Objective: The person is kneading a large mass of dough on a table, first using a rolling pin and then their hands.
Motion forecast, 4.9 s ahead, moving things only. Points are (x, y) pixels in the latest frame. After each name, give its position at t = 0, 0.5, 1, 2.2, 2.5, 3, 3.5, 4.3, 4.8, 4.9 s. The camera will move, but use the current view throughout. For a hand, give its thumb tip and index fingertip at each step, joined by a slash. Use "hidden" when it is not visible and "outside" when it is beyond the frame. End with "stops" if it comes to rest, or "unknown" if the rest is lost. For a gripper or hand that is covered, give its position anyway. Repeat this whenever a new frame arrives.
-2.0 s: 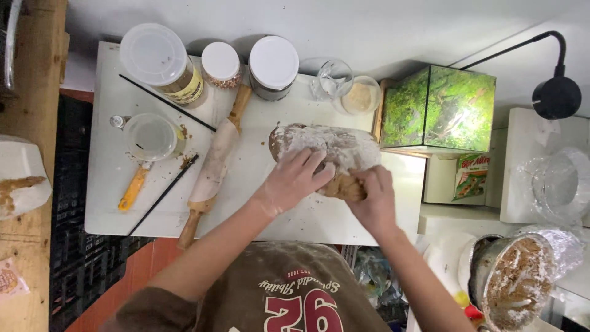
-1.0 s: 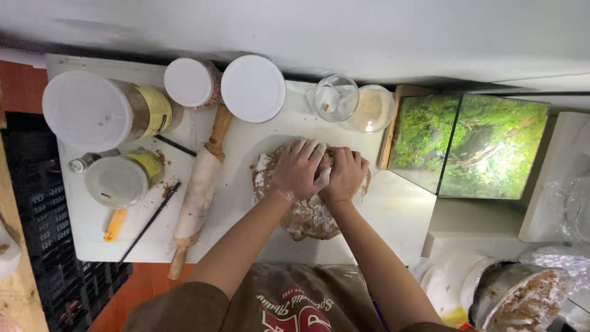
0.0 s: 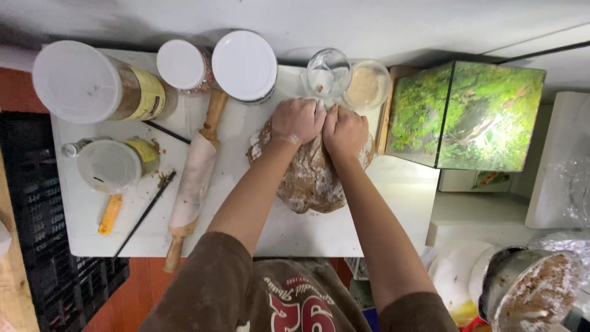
large mass of brown floured dough: (311, 159) (302, 215) (293, 210) (302, 173) (301, 167) (302, 166) (297, 206) (302, 192) (304, 164) (302, 167)
left hand: (321, 110)/(313, 114) (297, 237)/(286, 236) (292, 221)/(287, 203) (302, 139)/(297, 141) (303, 130)/(296, 133) (304, 121)/(297, 127) (286, 197)/(284, 183) (296, 194)/(297, 173) (298, 133)/(297, 117) (298, 128)/(296, 107)
right hand: (332, 112)/(334, 125) (312, 232)/(321, 239) (304, 231)/(311, 226) (312, 139)/(314, 138) (313, 129)/(315, 131) (315, 122)/(316, 130) (322, 197)/(324, 199) (309, 196)/(315, 174) (322, 132)/(323, 139) (324, 128)/(324, 138)

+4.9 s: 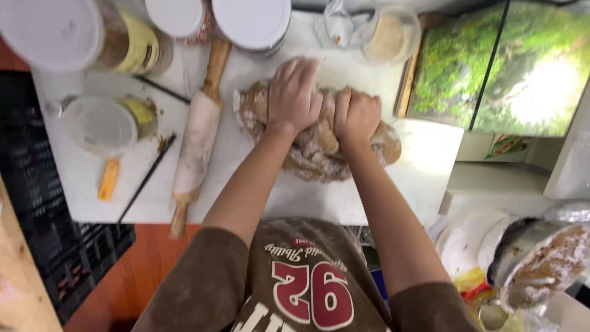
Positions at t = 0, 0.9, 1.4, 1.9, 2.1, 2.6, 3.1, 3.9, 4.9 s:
large mass of brown floured dough: (318, 132) (307, 180) (314, 153) (316, 151) (309, 173) (307, 138) (305, 155) (304, 159) (317, 150)
left hand: (316, 86)/(315, 60) (302, 191)/(303, 164) (314, 134)/(318, 109) (320, 134)/(313, 121) (308, 190)/(303, 168) (316, 100)/(309, 94) (314, 135)/(305, 133) (307, 147)/(307, 131) (271, 152)/(270, 103)
right hand: (346, 86)/(344, 99) (315, 187)/(323, 167) (333, 130)/(347, 102) (334, 135)/(334, 124) (316, 187)/(324, 173) (335, 93)/(344, 80) (329, 142)/(328, 142) (316, 124)/(323, 110) (355, 187)/(374, 148)

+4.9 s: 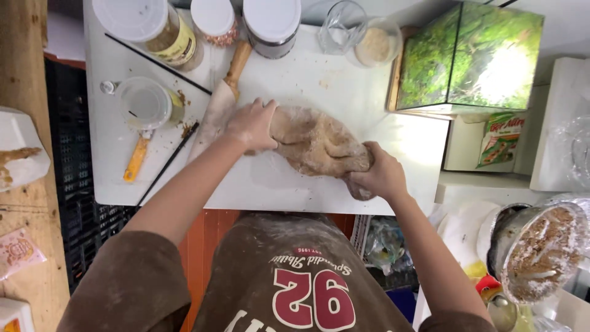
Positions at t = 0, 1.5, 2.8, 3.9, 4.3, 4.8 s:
large mass of brown floured dough: (315, 145) (327, 139) (312, 167) (316, 129) (313, 162) (311, 160)
left hand: (274, 147)/(274, 105) (334, 126)/(333, 102) (309, 170)/(305, 159) (318, 84)/(309, 85) (307, 172)/(299, 174) (310, 157)/(308, 133)
right hand: (349, 177)/(365, 143) (330, 123)/(337, 109) (320, 149)/(323, 139) (340, 76)/(338, 81) (329, 172)/(338, 177) (321, 152)/(323, 135)

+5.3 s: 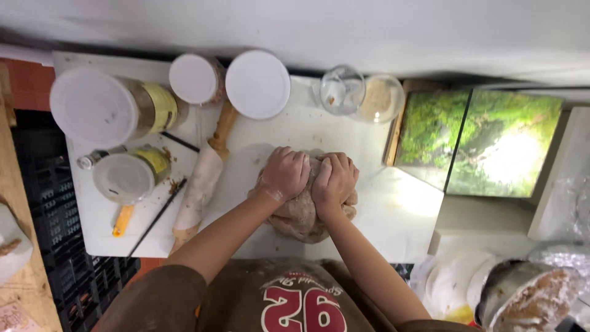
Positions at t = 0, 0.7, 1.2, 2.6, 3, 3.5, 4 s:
large mass of brown floured dough: (305, 197) (307, 200) (293, 231) (292, 236) (284, 233) (295, 206) (296, 201)
left hand: (307, 158)/(302, 160) (314, 169)/(305, 169) (298, 260)/(298, 245) (294, 227)/(288, 223) (281, 241)/(276, 216) (291, 182)/(290, 171) (292, 147)/(287, 152)
right hand: (326, 161)/(321, 157) (333, 154)/(333, 163) (312, 232)/(315, 216) (318, 227)/(325, 235) (290, 239)/(306, 219) (308, 180)/(309, 175) (319, 146)/(316, 151)

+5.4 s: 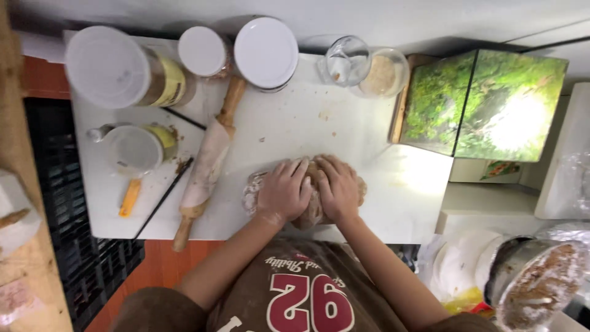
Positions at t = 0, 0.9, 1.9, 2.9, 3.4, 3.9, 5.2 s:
large mass of brown floured dough: (306, 191) (310, 196) (305, 196) (308, 173) (300, 221) (301, 215) (310, 184)
left hand: (307, 180)/(304, 154) (316, 152)/(307, 157) (301, 203)/(304, 176) (314, 142)/(307, 141) (308, 233)/(300, 208) (306, 223)/(302, 198) (295, 130)/(300, 114)
right hand: (320, 173)/(321, 158) (346, 154)/(339, 163) (307, 190)/(316, 169) (326, 134)/(327, 138) (317, 225)/(324, 214) (309, 218)/(315, 196) (347, 137)/(345, 125)

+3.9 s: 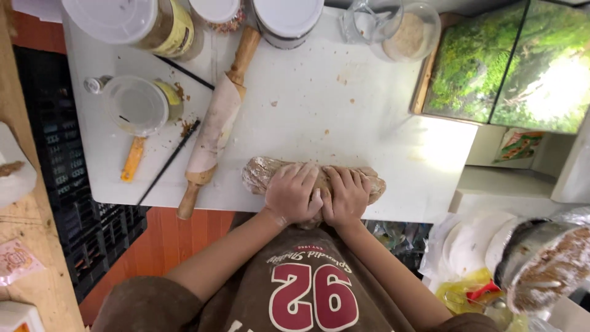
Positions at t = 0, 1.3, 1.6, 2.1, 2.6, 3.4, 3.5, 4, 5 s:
large mass of brown floured dough: (313, 184) (323, 153) (324, 152) (331, 159) (326, 151) (322, 152) (325, 157) (323, 171) (329, 131)
left hand: (319, 191)/(315, 165) (310, 92)/(315, 75) (286, 159)/(262, 117) (287, 169)/(269, 155) (273, 163)/(269, 143) (332, 135)/(328, 126) (329, 152)/(329, 135) (323, 191)/(325, 165) (348, 99)/(344, 87)
right hand: (322, 186)/(328, 164) (365, 102)/(363, 90) (365, 161)/(395, 137) (370, 168)/(390, 145) (321, 207)/(309, 195) (343, 135)/(342, 123) (342, 159)/(343, 139) (341, 183)/(342, 172) (344, 91)/(344, 96)

